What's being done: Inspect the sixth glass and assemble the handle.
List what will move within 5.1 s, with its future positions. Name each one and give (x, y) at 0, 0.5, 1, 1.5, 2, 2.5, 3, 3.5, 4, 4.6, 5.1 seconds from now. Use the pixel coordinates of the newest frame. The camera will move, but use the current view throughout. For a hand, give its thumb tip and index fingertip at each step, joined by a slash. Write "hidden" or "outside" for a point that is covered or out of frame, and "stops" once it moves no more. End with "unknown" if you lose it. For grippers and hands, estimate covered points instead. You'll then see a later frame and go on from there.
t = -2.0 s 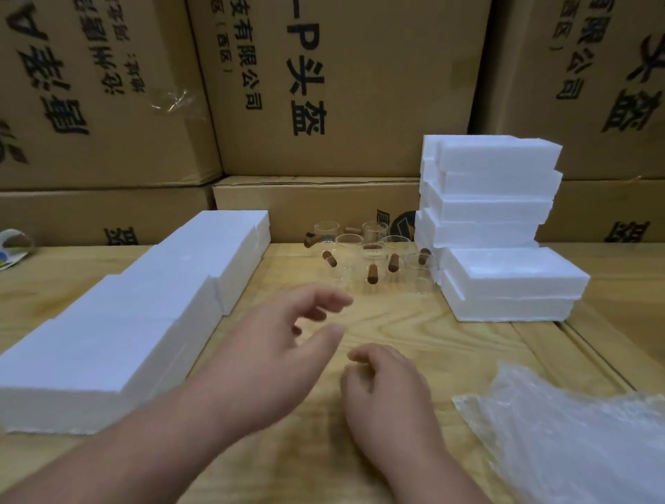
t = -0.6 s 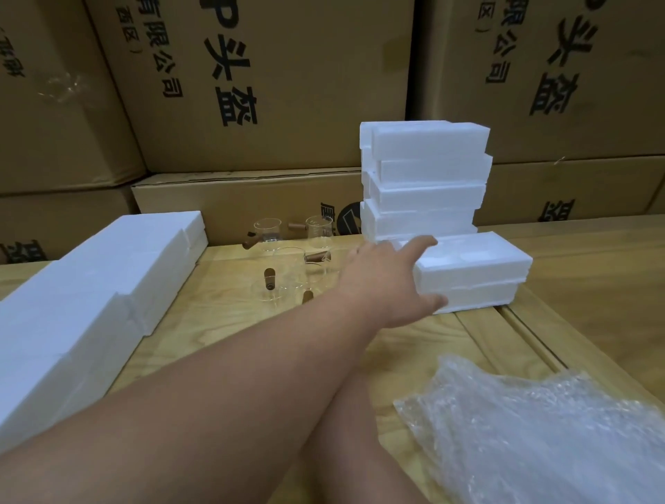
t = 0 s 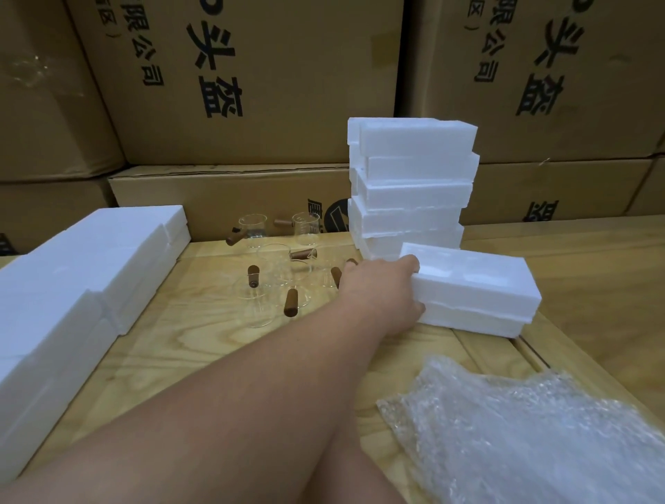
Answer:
glass cup with wooden handle: hidden hidden hidden (286, 334) (244, 346) (219, 355) (226, 385) (221, 378) (230, 368) (204, 363) (214, 355)

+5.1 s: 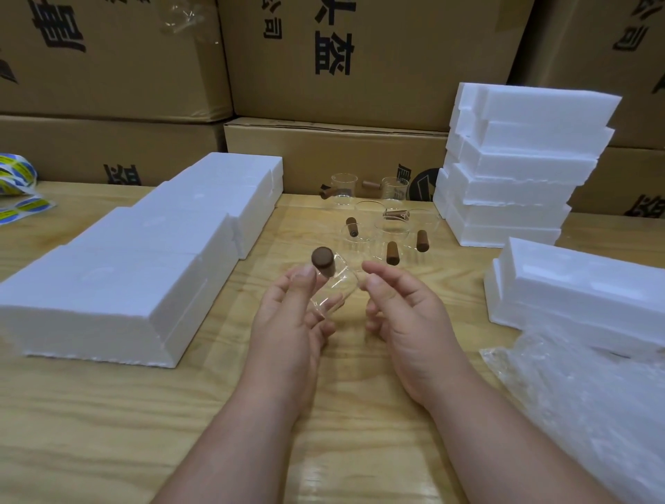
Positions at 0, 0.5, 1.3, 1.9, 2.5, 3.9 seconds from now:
glass cup with wooden handle: (334, 284) (350, 309) (354, 309) (329, 293) (344, 299) (318, 286)
left hand: (311, 269)/(316, 264) (320, 264)/(342, 259) (322, 268)/(352, 263) (303, 272)/(333, 270) (316, 271)/(321, 281) (363, 293)/(309, 265)
right hand: (363, 280)/(359, 268) (335, 306)/(338, 275) (374, 268)/(338, 275) (322, 326)/(332, 271) (363, 281)/(332, 279) (398, 274)/(365, 277)

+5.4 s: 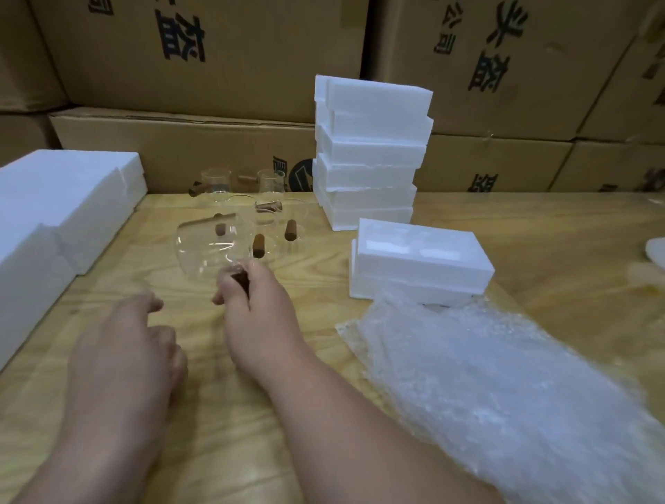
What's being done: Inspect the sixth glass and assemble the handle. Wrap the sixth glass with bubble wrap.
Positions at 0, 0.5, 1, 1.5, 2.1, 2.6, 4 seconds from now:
glass cup with wooden handle: (213, 247) (233, 243) (253, 239) (273, 235) (272, 234) (236, 234) (233, 235)
bubble wrap sheet: (488, 385) (528, 391) (211, 217) (132, 289) (106, 260) (139, 290) (243, 242)
left hand: (161, 286)/(179, 292) (466, 340)/(460, 336) (136, 188)/(150, 196) (99, 275)/(76, 238) (124, 271)/(151, 249) (165, 306)/(166, 317) (222, 311)/(227, 319)

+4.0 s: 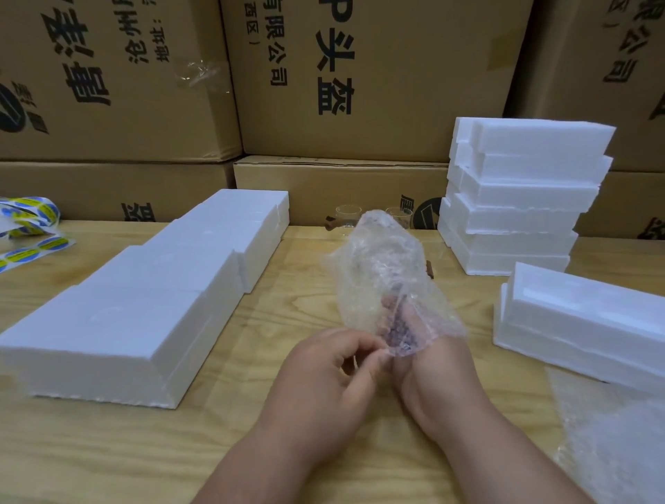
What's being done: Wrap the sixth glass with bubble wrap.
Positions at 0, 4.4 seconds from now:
glass cup with wooden handle: (387, 275) (309, 324)
bubble wrap sheet: (393, 283) (346, 313)
left hand: (386, 354)/(389, 362) (281, 292)/(318, 290)
right hand: (387, 320)/(370, 311) (445, 284)/(418, 284)

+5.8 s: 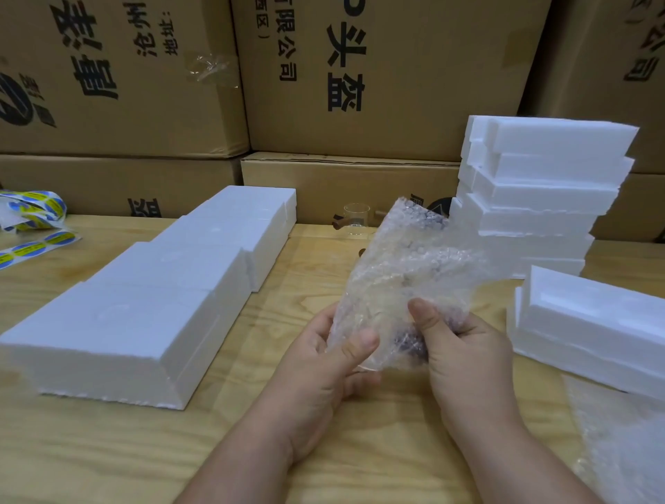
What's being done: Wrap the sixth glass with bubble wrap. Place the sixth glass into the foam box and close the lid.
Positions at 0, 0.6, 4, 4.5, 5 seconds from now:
glass cup with wooden handle: (382, 330) (356, 336) (371, 329) (392, 325) (326, 321)
bubble wrap sheet: (407, 286) (360, 292) (373, 325) (397, 320) (328, 312)
left hand: (380, 331)/(371, 300) (349, 340)/(380, 325) (348, 344)/(358, 312) (390, 351)/(380, 307) (326, 320)/(325, 299)
right hand: (415, 301)/(412, 327) (426, 291)/(429, 283) unknown

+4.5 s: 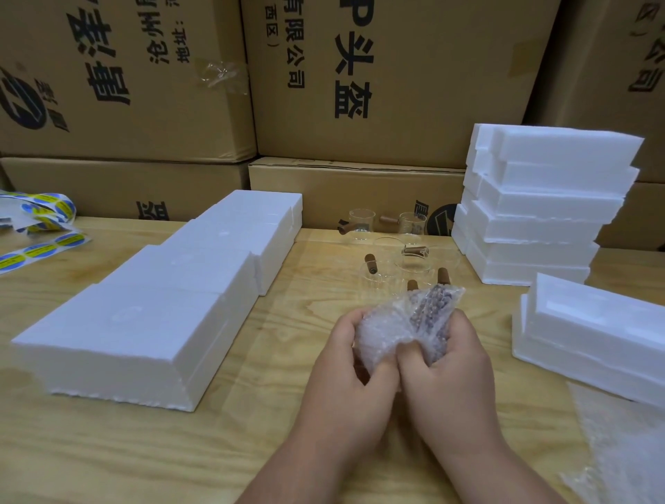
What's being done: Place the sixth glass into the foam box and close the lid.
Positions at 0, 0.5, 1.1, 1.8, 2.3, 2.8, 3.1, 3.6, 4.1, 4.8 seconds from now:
glass cup with wooden handle: (400, 330) (334, 325) (305, 306) (304, 306) (302, 306) (299, 305) (280, 306) (292, 305) (355, 312) (377, 342)
white foam box half: (601, 321) (601, 321) (601, 321) (646, 359) (640, 350) (452, 239) (432, 301) (417, 337) (405, 364) (403, 367)
bubble wrap sheet: (405, 326) (336, 317) (304, 300) (304, 300) (302, 300) (299, 299) (280, 299) (292, 300) (358, 305) (380, 337)
left hand: (399, 356)/(388, 313) (334, 325)/(334, 304) (351, 316)/(318, 285) (349, 314)/(321, 284) (346, 314)/(325, 299) (343, 313)/(319, 292) (314, 303)/(297, 286) (299, 308)/(302, 306) (369, 330)/(342, 285) (394, 358)/(374, 338)

